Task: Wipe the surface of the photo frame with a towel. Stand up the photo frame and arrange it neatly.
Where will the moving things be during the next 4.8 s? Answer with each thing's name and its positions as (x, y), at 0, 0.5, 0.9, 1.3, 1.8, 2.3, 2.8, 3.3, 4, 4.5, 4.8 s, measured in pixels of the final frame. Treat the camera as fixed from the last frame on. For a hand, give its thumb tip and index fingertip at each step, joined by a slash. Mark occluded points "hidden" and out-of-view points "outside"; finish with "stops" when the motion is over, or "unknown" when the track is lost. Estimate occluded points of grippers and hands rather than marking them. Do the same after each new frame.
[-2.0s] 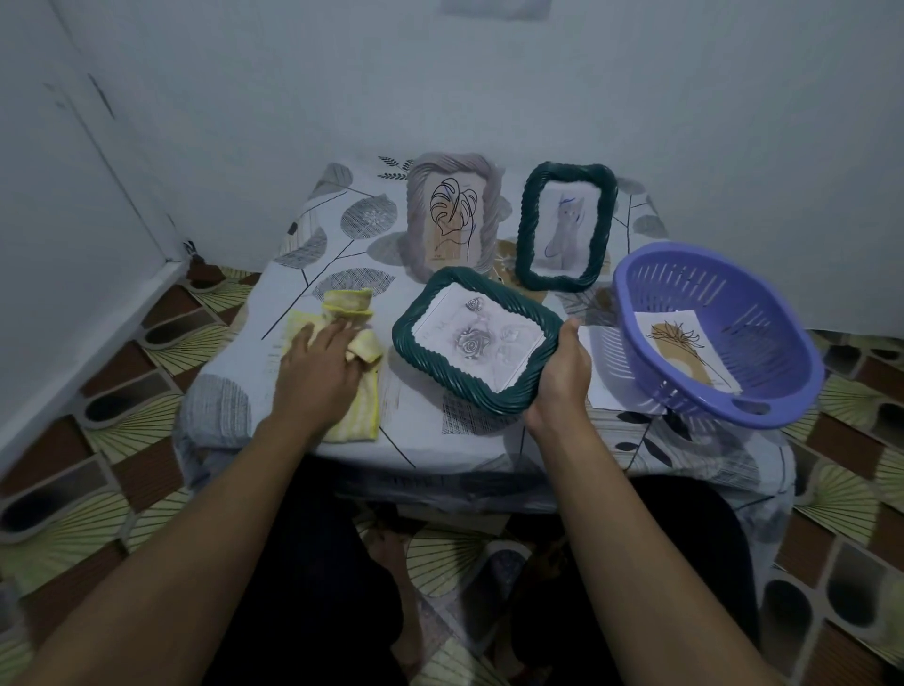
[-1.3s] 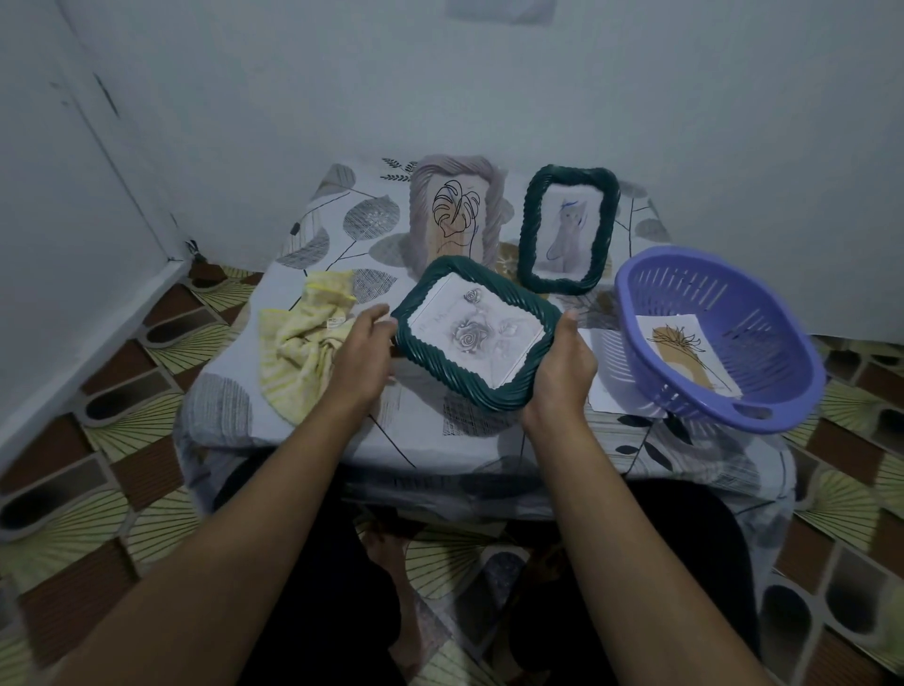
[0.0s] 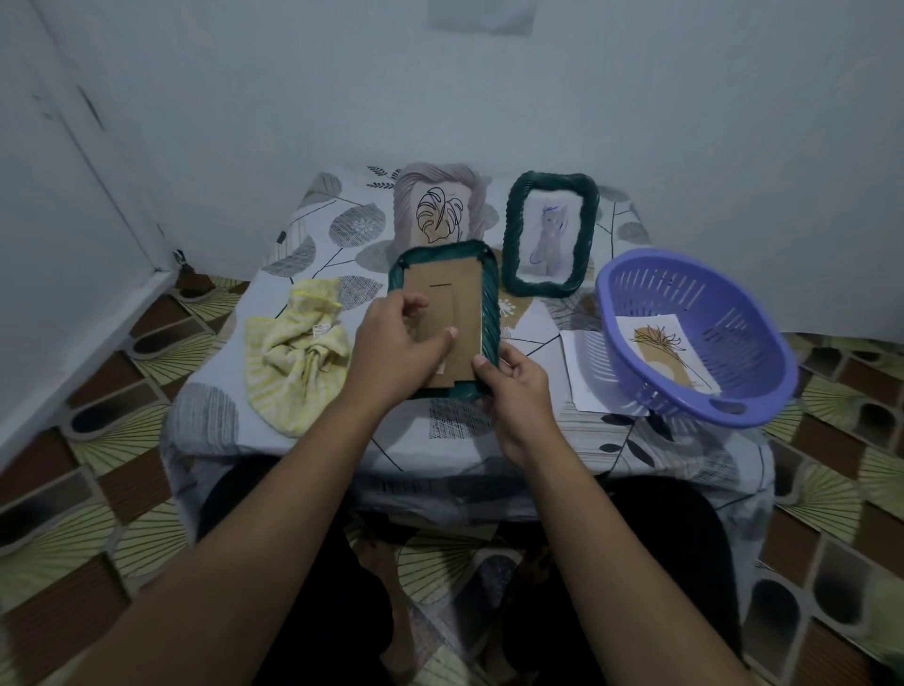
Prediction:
green photo frame with rose picture: (445, 318) (457, 311) (465, 312) (503, 326) (442, 304) (387, 255) (343, 211) (322, 220) stops
left hand: (451, 329)/(425, 304) (460, 326)/(424, 285) (453, 301)/(429, 272) (457, 318)/(458, 312) (393, 312)/(389, 321) (331, 241)/(347, 263) (283, 193)/(319, 198) (270, 202)/(301, 210) (282, 205)/(311, 219) (263, 202)/(292, 216) (287, 199)/(281, 186)
right hand: (474, 361)/(473, 342) (482, 364)/(485, 343) (523, 335)/(499, 335) (480, 335)/(451, 337) (471, 304)/(467, 289) (430, 244)/(436, 219) (376, 208)/(383, 181) (342, 249)/(361, 193) (345, 253)/(372, 201) (335, 243)/(370, 195) (365, 236)/(364, 193)

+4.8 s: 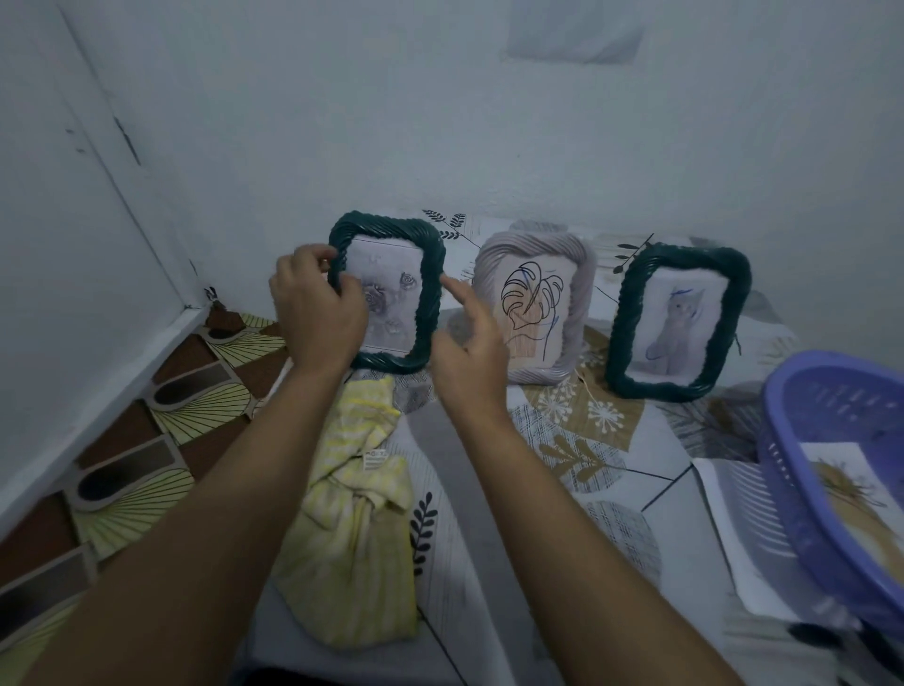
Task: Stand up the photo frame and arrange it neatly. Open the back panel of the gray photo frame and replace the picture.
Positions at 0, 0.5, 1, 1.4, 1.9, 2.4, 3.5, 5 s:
gray photo frame: (533, 307) (533, 307) (535, 312) (565, 359) (608, 432) (635, 465) (615, 486) (572, 523)
brown cardboard back panel: hidden hidden hidden hidden hidden hidden (612, 489) (571, 524)
monstera leaf picture: (531, 310) (532, 308) (535, 314) (566, 358) (609, 436) hidden hidden hidden
left hand: (339, 276)/(331, 258) (497, 364)/(459, 296) (491, 363)/(471, 318) (509, 385)/(493, 346) (542, 468)/(539, 419) (611, 550)/(619, 496) (592, 453)/(563, 487) (578, 529)/(500, 420)
right hand: (441, 335)/(443, 276) (554, 373)/(591, 324) (553, 385)/(561, 337) (610, 445)/(625, 390) (636, 494)/(655, 449) (671, 431)/(676, 439) (682, 445)/(713, 427) (595, 527)/(624, 454)

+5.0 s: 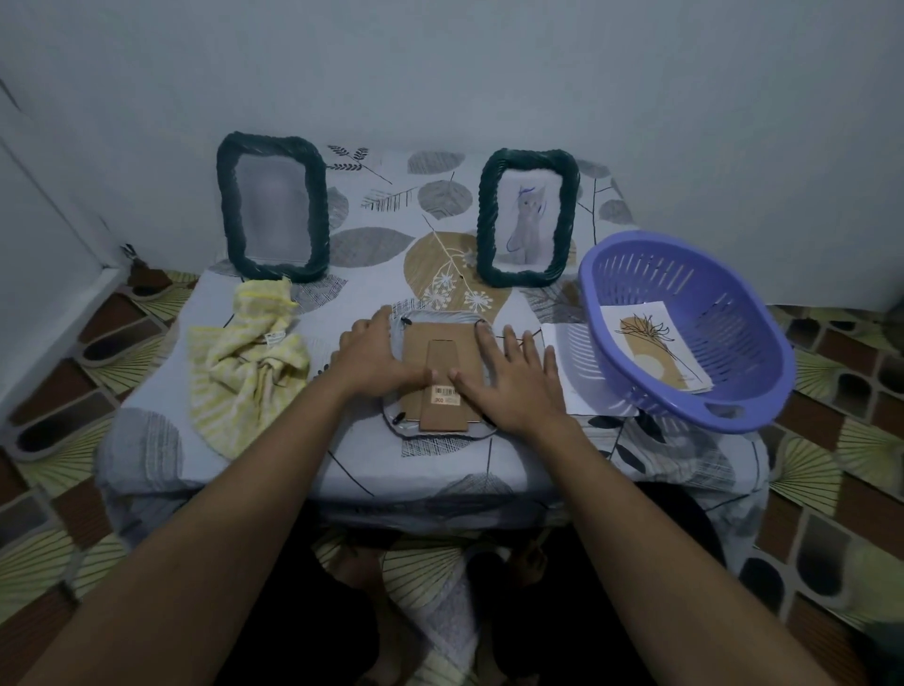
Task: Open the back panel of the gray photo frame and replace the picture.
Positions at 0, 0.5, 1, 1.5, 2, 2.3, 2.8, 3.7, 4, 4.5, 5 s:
left hand: (441, 373)/(386, 307) (410, 311)/(406, 315) (410, 302)/(401, 319) (428, 355)/(382, 315) (429, 355)/(382, 314) (429, 355)/(384, 314) (430, 355)/(385, 315) (409, 359)/(381, 305) (430, 445)/(409, 409) (418, 445)/(406, 421) (423, 397)/(421, 375)
right hand: (453, 369)/(482, 321) (454, 370)/(478, 325) (454, 370)/(478, 327) (452, 370)/(478, 326) (483, 319)/(496, 316) (471, 312)/(484, 327) (492, 315)/(487, 328) (459, 375)/(458, 343) stops

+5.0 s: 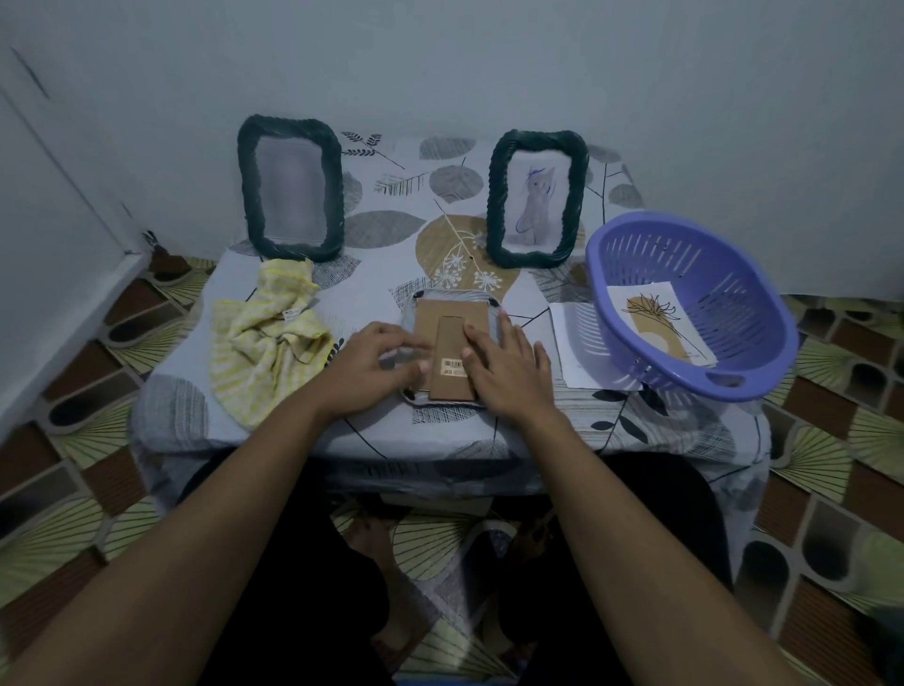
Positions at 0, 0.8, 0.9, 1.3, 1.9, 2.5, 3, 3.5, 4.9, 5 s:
gray photo frame: (453, 348) (452, 347) (453, 348) (454, 349) (455, 347) (454, 348) (481, 349) stops
brown cardboard back panel: (451, 349) (449, 349) (450, 350) (452, 349) (453, 349) (452, 349) (478, 350) (480, 348) (362, 344) (364, 344)
left hand: (433, 366)/(431, 347) (456, 356)/(400, 301) (455, 356)/(400, 300) (456, 357)/(400, 301) (456, 358)/(399, 301) (456, 354)/(414, 319) (485, 358)/(439, 322) (483, 351)/(441, 323) (358, 344)/(327, 328) (359, 344)/(326, 329)
right hand: (467, 347)/(468, 322) (467, 350)/(468, 319) (476, 358)/(485, 317) (491, 383)/(505, 351) (504, 375)/(508, 364) (491, 369)/(493, 341) (514, 360)/(517, 341) (520, 347)/(516, 336) (368, 364)/(391, 336) (369, 364)/(391, 338)

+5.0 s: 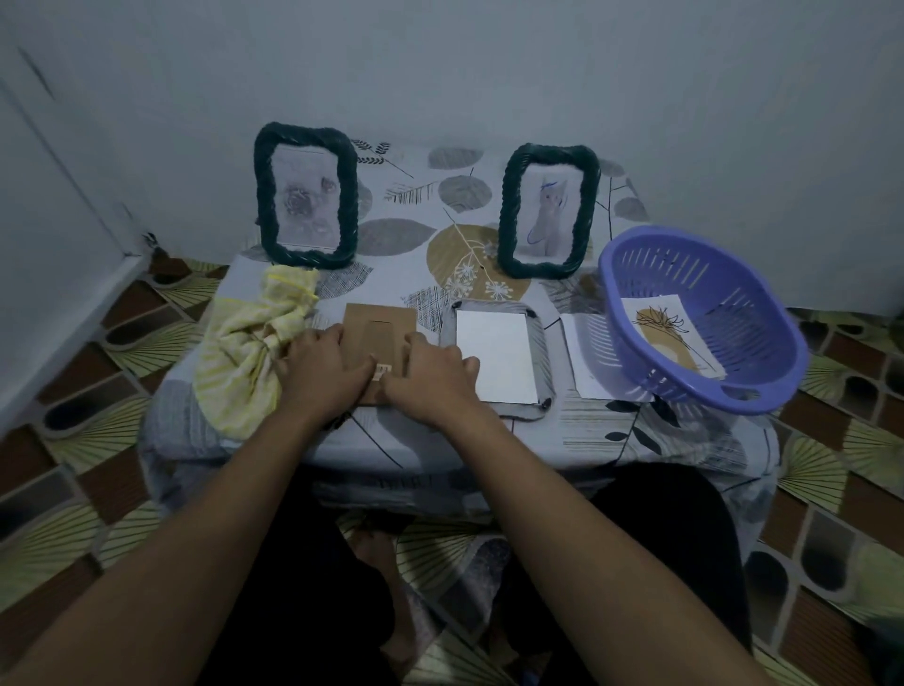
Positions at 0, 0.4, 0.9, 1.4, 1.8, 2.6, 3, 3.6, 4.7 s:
monstera leaf picture: (496, 356) (496, 356) (495, 356) (497, 357) (499, 354) (548, 315) (585, 334) (627, 351) (620, 343)
left hand: (375, 352)/(339, 337) (383, 351)/(387, 335) (486, 341)/(463, 307) (494, 349)/(464, 318) (493, 348)/(471, 315) (502, 288)/(502, 260) (544, 305)/(535, 288) (586, 330)/(573, 306) (621, 319)/(613, 319)
right hand: (386, 372)/(407, 347) (426, 360)/(418, 343) (532, 356)/(532, 333) (526, 366)/(531, 337) (524, 365)/(531, 336) (600, 315)/(604, 281) (634, 334)/(632, 336) (647, 321)/(642, 320) (668, 357)/(675, 354)

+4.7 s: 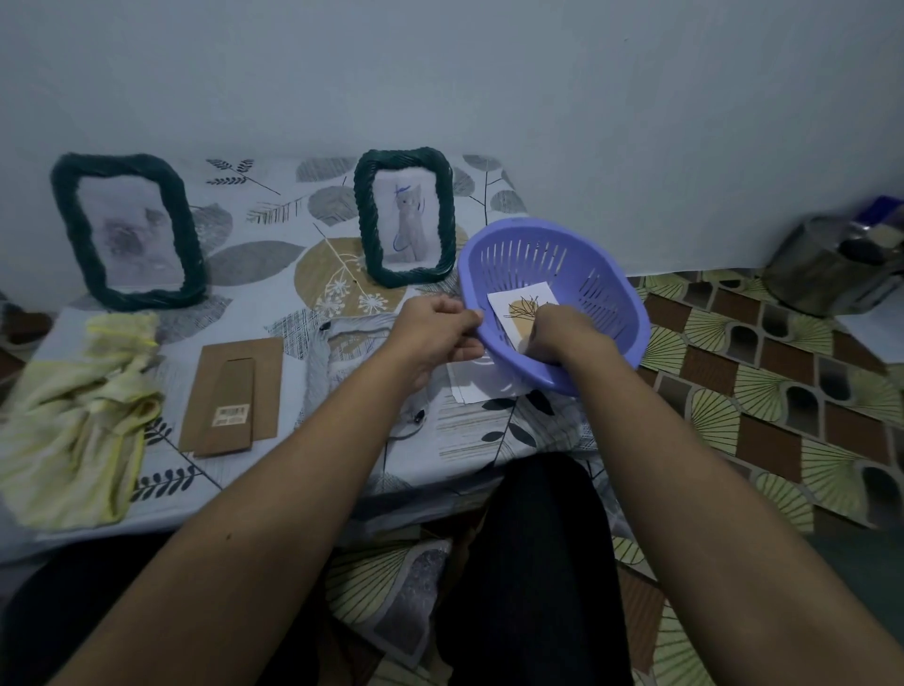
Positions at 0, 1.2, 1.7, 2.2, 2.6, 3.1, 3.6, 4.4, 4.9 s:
ochre flower picture: (527, 317) (310, 314) (334, 350) (351, 369) (357, 378) stops
left hand: (478, 319)/(472, 320) (351, 345)/(363, 342) (334, 358)/(317, 356) (346, 374)/(325, 376) (350, 380)/(324, 370) (344, 378)/(322, 370) (333, 373)/(320, 366) (286, 363)/(296, 352) (196, 408)/(174, 442)
right hand: (536, 347)/(542, 343) (373, 330)/(382, 328) (394, 363)/(394, 356) (394, 394)/(410, 393) (398, 395)/(416, 388) (400, 393)/(411, 381) (402, 383)/(411, 382) (363, 379)/(364, 371) (263, 409)/(277, 407)

